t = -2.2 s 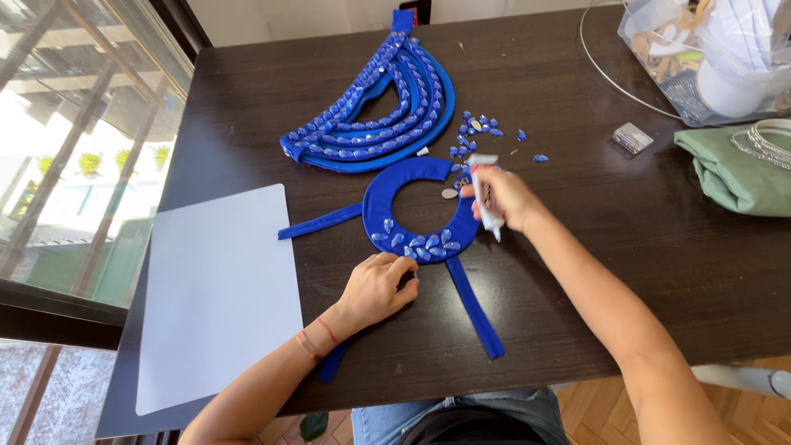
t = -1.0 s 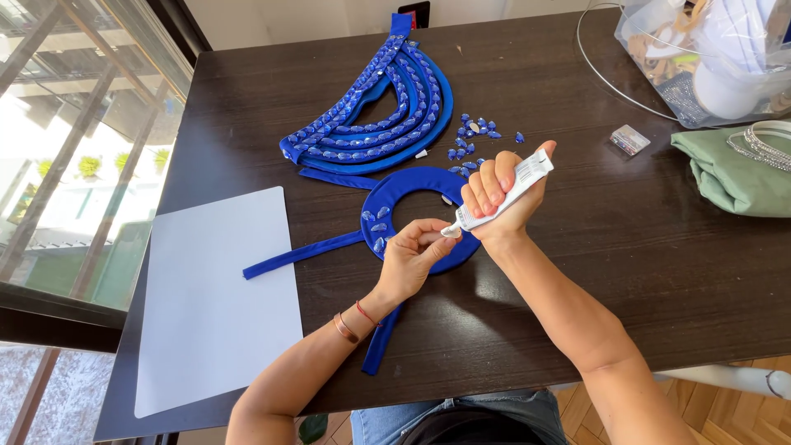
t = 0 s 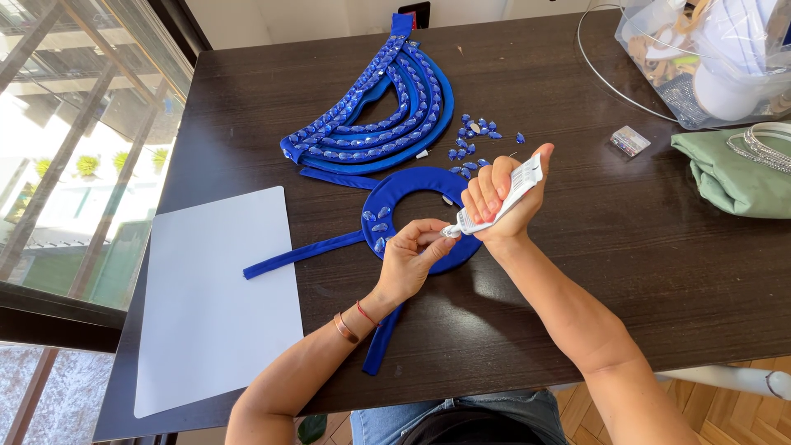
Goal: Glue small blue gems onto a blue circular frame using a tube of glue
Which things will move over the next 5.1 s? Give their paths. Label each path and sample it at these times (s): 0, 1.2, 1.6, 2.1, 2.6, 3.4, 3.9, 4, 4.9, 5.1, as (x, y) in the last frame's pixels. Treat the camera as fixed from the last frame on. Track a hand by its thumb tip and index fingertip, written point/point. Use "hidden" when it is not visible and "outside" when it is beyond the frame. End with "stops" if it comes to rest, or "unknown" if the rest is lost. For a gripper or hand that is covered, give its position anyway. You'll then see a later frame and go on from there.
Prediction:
glue tube: (506, 194) (580, 199) stops
small blue teardrop gem: (449, 231) (452, 239) (449, 245) (455, 245) (453, 247) (445, 239) (448, 229) (454, 232) (433, 260) (435, 262)
left hand: (457, 239)/(450, 225) (454, 241)/(449, 234) (447, 244)/(448, 240) (457, 248)/(459, 239) (455, 246)/(455, 239) (455, 244)/(437, 240) (453, 238)/(434, 234) (441, 235)/(425, 227) (407, 282)/(395, 285) (406, 282)/(395, 285)
right hand: (554, 151)/(505, 198) (514, 198)/(522, 171) (448, 253)/(454, 217) (461, 248)/(458, 213) (456, 246)/(455, 202) (457, 239)/(455, 240) (459, 230)/(456, 229) (451, 236)/(455, 230) (435, 266)/(441, 259) (435, 268)/(442, 259)

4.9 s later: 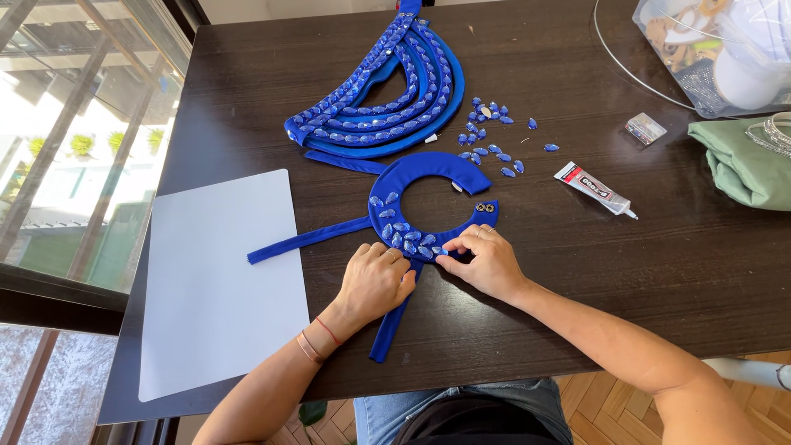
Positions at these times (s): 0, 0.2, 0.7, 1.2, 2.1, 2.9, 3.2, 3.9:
glue tube: (595, 189) (595, 189) (595, 189) (595, 189) (612, 170) (619, 155) (567, 166) (561, 203)
small blue teardrop gem: (439, 251) (440, 253) (440, 253) (438, 251) hidden (457, 245) (457, 245) hidden
small blue teardrop gem: hidden hidden hidden hidden hidden (506, 111) (481, 194) (483, 236)
left hand: (411, 273)/(399, 275) (411, 273)/(399, 276) (408, 269)/(395, 272) (405, 265)/(393, 270) (484, 144)/(484, 127) (501, 116)/(508, 115) (483, 201)/(482, 191) (482, 244)/(475, 230)
right hand: (441, 257)/(447, 250) (440, 259)/(447, 250) (446, 245)/(439, 244) (442, 252)/(437, 248) (614, 184)/(610, 165) (615, 145)/(601, 149) (562, 146)/(544, 162) (596, 156)/(554, 186)

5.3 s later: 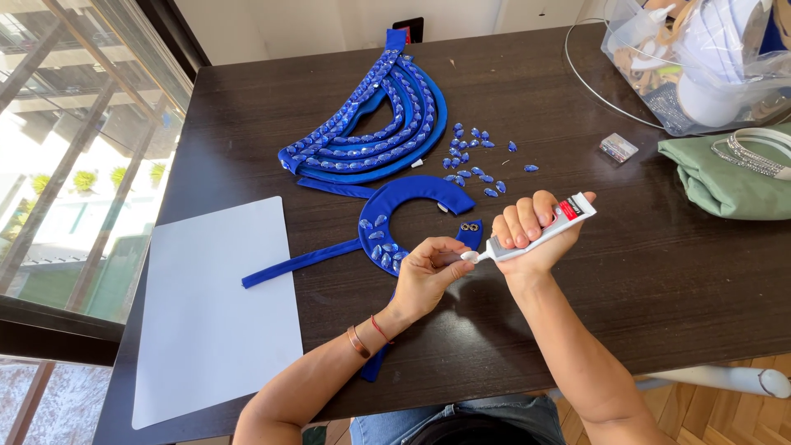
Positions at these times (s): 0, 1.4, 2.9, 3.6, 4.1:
glue tube: (540, 229) (532, 228) (537, 211) stops
small blue teardrop gem: (468, 256) (469, 258) (435, 235) (432, 228) (431, 228)
left hand: (475, 264)/(465, 245) (473, 265)/(464, 247) (437, 232)/(417, 212) (434, 228)/(418, 215) (394, 227)/(379, 215)
right hand: (591, 195)/(547, 226) (584, 195)/(537, 228) (446, 228)/(441, 236) (445, 226)/(436, 228) (440, 232)/(439, 220)

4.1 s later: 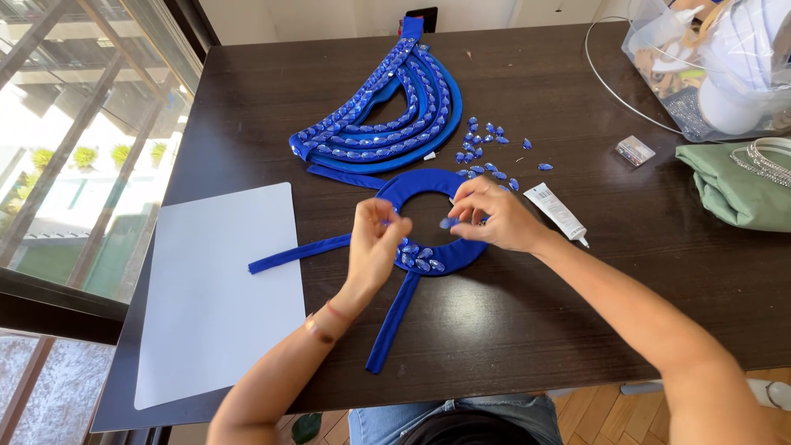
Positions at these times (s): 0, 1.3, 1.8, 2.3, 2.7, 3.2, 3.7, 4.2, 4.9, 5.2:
small blue teardrop gem: (446, 224) (438, 253) stops
bunch of small blue gems: (483, 150) (483, 150) (483, 150) (483, 150) (483, 150) (480, 138) (482, 166) (487, 174) (469, 185) (468, 187)
left hand: (406, 221)/(390, 208) (408, 282)/(396, 280) (407, 280)/(395, 279) (403, 275)/(393, 279) (403, 275)/(394, 279) (402, 273)/(392, 277) (403, 272)/(395, 277) (403, 274)/(395, 279) (403, 274)/(395, 278) (418, 256)/(416, 247)
right hand: (452, 228)/(452, 216) (439, 254)/(437, 249) (444, 234)/(440, 226) (487, 171)/(486, 169) (485, 174)/(484, 164) (448, 150)/(462, 135) (467, 153)/(480, 155) (476, 150)/(499, 169) (464, 188)/(447, 181) (478, 189)/(456, 165)

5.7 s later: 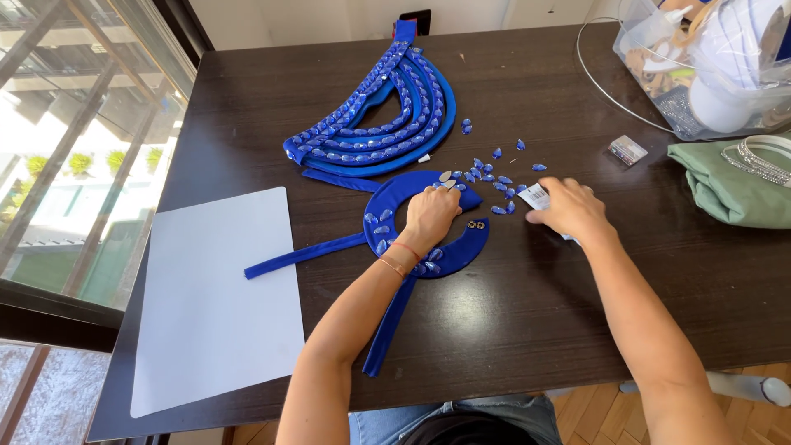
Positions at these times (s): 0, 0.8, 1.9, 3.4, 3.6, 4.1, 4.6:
glue tube: (544, 203) (517, 184) (544, 190) (591, 221) (566, 211) (549, 211) (549, 210)
small blue teardrop gem: hidden (465, 228) (518, 313) (479, 235) stops
left hand: (456, 211)/(448, 203) (459, 221)/(458, 218) (519, 317)/(518, 307) (483, 243)/(478, 226) stops
right hand: (529, 216)/(542, 182) (505, 189)/(501, 182) (538, 187)/(538, 188) (653, 183)/(588, 226) (634, 167)/(578, 208) (607, 167)/(557, 209) (602, 167)/(556, 212)

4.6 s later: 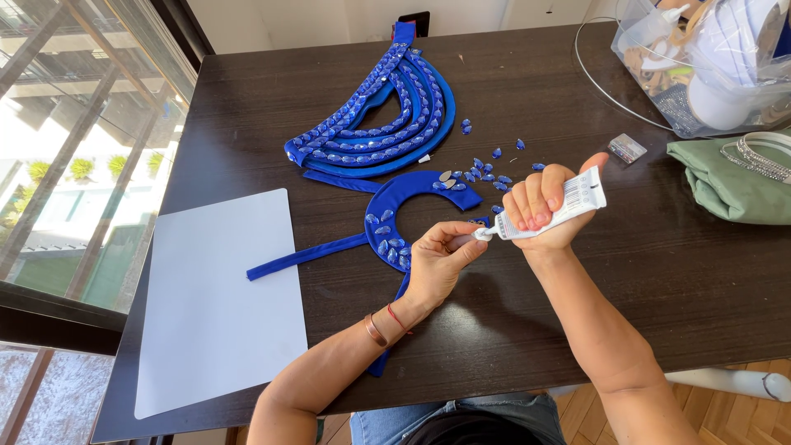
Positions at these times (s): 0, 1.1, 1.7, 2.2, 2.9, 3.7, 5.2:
glue tube: (549, 208) (541, 200) (573, 219) stops
small blue teardrop gem: (482, 234) (464, 221) (466, 218) (468, 218) (459, 220) (448, 262) (448, 261)
left hand: (486, 242)/(476, 228) (471, 228)/(455, 215) (466, 220)/(455, 213) (464, 218)/(460, 213) (453, 214)/(451, 215) (371, 253)/(379, 288) (400, 273)/(389, 270)
right hand: (601, 165)/(556, 210) (536, 173)/(535, 185) (477, 220)/(472, 228) (479, 221)/(473, 225) (466, 217)/(463, 218) (454, 271)/(456, 258) (460, 264)/(449, 263)

